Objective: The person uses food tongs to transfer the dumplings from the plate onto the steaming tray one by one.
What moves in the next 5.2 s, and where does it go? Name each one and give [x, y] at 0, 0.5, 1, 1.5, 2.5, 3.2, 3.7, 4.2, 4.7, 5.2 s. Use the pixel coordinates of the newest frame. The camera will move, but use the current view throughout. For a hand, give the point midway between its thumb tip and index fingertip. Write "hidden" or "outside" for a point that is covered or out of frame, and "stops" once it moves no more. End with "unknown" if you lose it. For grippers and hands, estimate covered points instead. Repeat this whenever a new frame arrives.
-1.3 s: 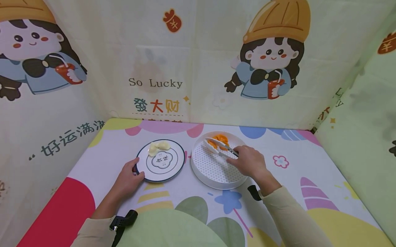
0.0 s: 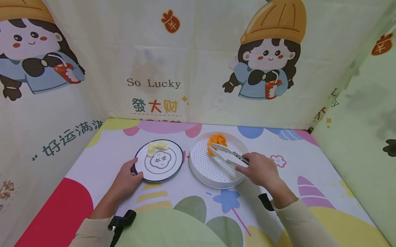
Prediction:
white-tipped food tongs: [230, 156] [233, 157] [233, 157] [231, 154] [223, 150] [225, 147] [223, 147] [206, 150] [186, 151] [179, 151]
orange dumpling: [212, 151] [214, 150] [215, 148] [212, 144] [203, 143] stops
right hand: [240, 165] [243, 166] [244, 165] [240, 163] [231, 160] [234, 157] [232, 157] [214, 158] [195, 160] [188, 160]

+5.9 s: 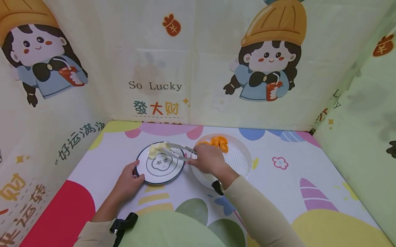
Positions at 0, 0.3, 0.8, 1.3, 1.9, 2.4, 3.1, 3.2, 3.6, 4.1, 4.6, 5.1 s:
white-tipped food tongs: [181, 152] [188, 151] [204, 151] [223, 151] [232, 155] [232, 156] [232, 156] [232, 157] [228, 154] [202, 152] [180, 151] [174, 155]
pale white dumpling: [162, 146] [167, 143] [181, 142] [200, 141] [210, 144] [210, 145] [210, 148] stops
right hand: [191, 162] [198, 161] [214, 161] [234, 161] [243, 164] [243, 164] [242, 165] [242, 165] [238, 163] [212, 161] [190, 160] [184, 161]

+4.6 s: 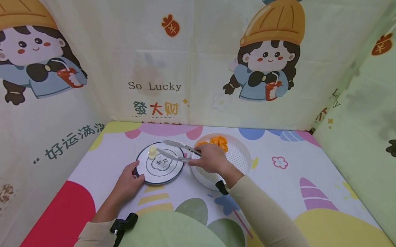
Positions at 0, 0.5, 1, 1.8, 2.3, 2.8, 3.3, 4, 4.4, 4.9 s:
white-tipped food tongs: [179, 152] [174, 155] [175, 157] [178, 156] [187, 157] [207, 151] [240, 150] [251, 153] [248, 152] [241, 149]
pale white dumpling: [152, 152] [152, 152] [158, 153] [161, 153] [167, 152] [184, 143] [218, 142] [231, 144] stops
right hand: [190, 160] [184, 161] [185, 162] [189, 165] [197, 164] [218, 157] [254, 160] [262, 161] [260, 159] [250, 159]

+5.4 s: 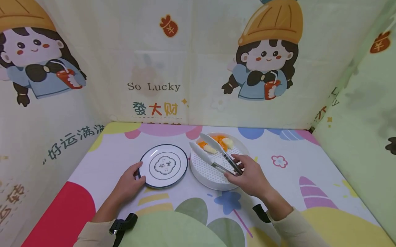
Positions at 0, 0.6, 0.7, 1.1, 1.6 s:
white-tipped food tongs: [217, 156] [193, 172] [190, 174] [182, 180] hidden
right hand: [228, 167] [201, 183] [197, 185] [188, 191] unknown

